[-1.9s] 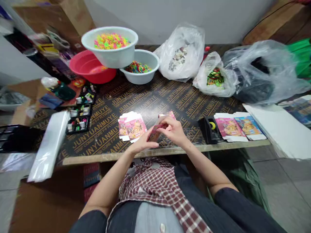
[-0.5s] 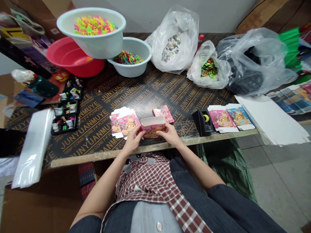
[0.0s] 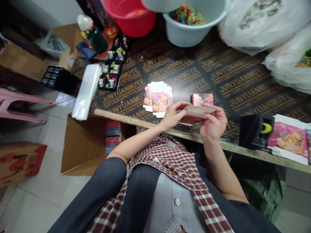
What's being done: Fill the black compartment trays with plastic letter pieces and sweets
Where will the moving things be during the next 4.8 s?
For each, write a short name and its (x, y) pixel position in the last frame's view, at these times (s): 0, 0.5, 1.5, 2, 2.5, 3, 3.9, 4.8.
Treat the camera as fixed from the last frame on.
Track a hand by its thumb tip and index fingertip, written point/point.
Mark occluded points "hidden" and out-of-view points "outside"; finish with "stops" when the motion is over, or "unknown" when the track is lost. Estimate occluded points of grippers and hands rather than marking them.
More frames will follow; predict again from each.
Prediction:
pink printed carton: (197, 115) (189, 115) (200, 117) (202, 121) (202, 121) (204, 120) (168, 111) (167, 115)
filled black compartment tray: (108, 82) (108, 82) (108, 82) (108, 82) (108, 82) (108, 82) (108, 82) (116, 88)
left hand: (187, 111)/(192, 107) (190, 112)/(188, 111) (192, 113)/(204, 110) (194, 118)/(208, 116) (196, 117)/(209, 116) (196, 120)/(208, 118) (166, 114)/(169, 108) (171, 120)/(175, 108)
right hand: (205, 113)/(208, 108) (199, 112)/(200, 110) (279, 139)/(280, 136) (276, 146)/(270, 147) (266, 147)/(258, 147) (212, 124)/(200, 121) (121, 88)/(120, 75) (120, 97)/(111, 76)

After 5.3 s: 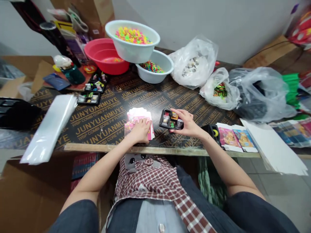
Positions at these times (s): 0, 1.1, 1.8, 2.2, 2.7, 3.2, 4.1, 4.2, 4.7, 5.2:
pink printed carton: (146, 132) (168, 134) (177, 137) (175, 137) (177, 139) (177, 139) (181, 135) (181, 135) (182, 134) (185, 136)
filled black compartment tray: (172, 120) (178, 132) hidden hidden hidden hidden hidden hidden hidden hidden
left hand: (146, 140)/(152, 123) (167, 142)/(170, 125) (170, 129)/(169, 132) (169, 129)/(167, 128) (170, 135)/(170, 136) (171, 135)/(170, 136) (171, 137)/(184, 134) (171, 137)/(185, 135) (172, 134)/(183, 132) (175, 136)/(183, 132)
right hand: (172, 130)/(170, 109) (176, 138)/(177, 120) (176, 126)/(174, 127) (184, 129)/(180, 125) (188, 131)/(180, 136) (181, 133)/(179, 133) (219, 143)/(219, 143) (220, 142)/(220, 144) (222, 148)/(221, 152) (188, 140)/(179, 138)

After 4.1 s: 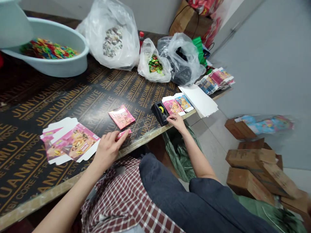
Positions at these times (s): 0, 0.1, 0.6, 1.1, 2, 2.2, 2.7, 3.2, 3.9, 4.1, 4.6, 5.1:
pink printed carton: (123, 135) (124, 135) (123, 133) (124, 136) (121, 117) (118, 118) (121, 116) stops
pink printed carton: (79, 142) (79, 142) (79, 142) (79, 142) (79, 142) (79, 142) (82, 144) (89, 154) (106, 142) (106, 144) (103, 146) (105, 146)
left hand: (116, 141)/(130, 130) (116, 141)/(130, 130) (116, 137)/(127, 129) (117, 140)/(123, 132) (77, 142)/(52, 136) (82, 148)/(44, 141) (79, 149)/(37, 142) (91, 162)/(102, 142) (87, 142)/(96, 140) (94, 145)/(97, 143) (94, 143)/(93, 143) (95, 152)/(98, 150)
right hand: (167, 119)/(168, 119) (166, 118)/(168, 119) (170, 122)/(171, 125) (129, 139)/(121, 140) (123, 118)/(124, 111) (116, 119)/(116, 110) (66, 146)/(63, 133) (74, 153)/(87, 135) (107, 141)/(109, 137) (113, 131)/(110, 133) (108, 135)/(109, 135) (111, 141)/(109, 140)

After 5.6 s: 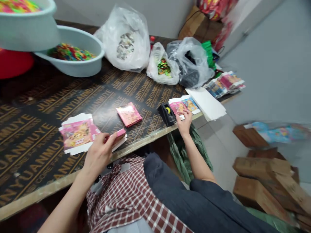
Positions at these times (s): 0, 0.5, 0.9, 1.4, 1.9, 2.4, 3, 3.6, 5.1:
pink printed carton: (118, 138) (124, 134) (124, 133) (124, 135) (125, 134) (124, 134) (90, 141) (93, 139) (93, 144)
filled black compartment tray: outside outside outside outside outside outside outside outside (58, 129)
filled black compartment tray: outside outside outside outside outside outside outside outside (47, 113)
filled black compartment tray: outside outside outside outside outside outside outside outside (43, 96)
left hand: (112, 140)/(118, 134) (120, 134)/(125, 131) (119, 134)/(126, 129) (119, 137)/(124, 131) (123, 135)/(126, 134) (122, 136)/(127, 133) (78, 154)/(88, 149) (99, 142)/(89, 130) (98, 150)/(94, 135)
right hand: (177, 114)/(176, 113) (176, 118)/(176, 119) (176, 123)/(177, 126) (134, 135)/(127, 137) (127, 136)/(126, 139) (167, 107)/(168, 108) (150, 105)/(159, 94) outside (51, 123)/(38, 110)

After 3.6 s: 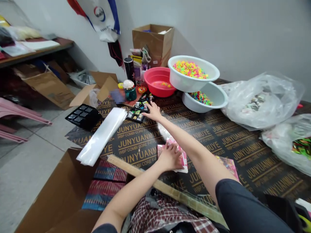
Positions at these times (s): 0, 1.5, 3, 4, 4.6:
pink printed carton: (177, 159) (175, 162) (190, 175) (215, 185) (230, 203)
filled black compartment tray: (136, 115) (163, 134) (209, 186) (237, 193) hidden
filled black compartment tray: (141, 106) (166, 122) (172, 120) stops
filled black compartment tray: (146, 98) (170, 111) (177, 110) stops
left hand: (185, 169)/(182, 152) (182, 176)/(185, 160) (189, 188)/(200, 165) (219, 202)/(224, 174) (227, 189)/(226, 187)
right hand: (142, 113)/(145, 104) (163, 128)/(163, 117) (210, 200)/(207, 169) (240, 206)/(240, 179) (256, 197)/(234, 186)

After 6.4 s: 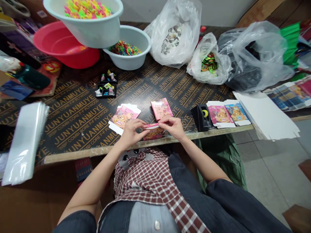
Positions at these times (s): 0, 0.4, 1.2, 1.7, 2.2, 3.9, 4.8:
pink printed carton: (153, 131) (163, 130) (181, 128) (183, 130) (185, 132) (186, 89) (186, 91)
pink printed carton: (122, 117) (122, 117) (122, 117) (122, 117) (122, 117) (122, 117) (148, 115)
stack of closed pink cartons: (162, 113) (162, 113) (162, 113) (162, 113) (162, 113) (182, 97) (185, 98)
left hand: (149, 128)/(147, 130) (155, 128)/(160, 125) (164, 129)/(174, 126) (166, 130)/(174, 125) (166, 130)/(173, 127) (177, 94)/(176, 89) (145, 115)/(143, 114)
right hand: (159, 124)/(159, 124) (169, 129)/(168, 124) (213, 127)/(212, 130) (208, 131)/(203, 129) (178, 133)/(170, 131) (180, 99)/(180, 94) (160, 111)/(159, 110)

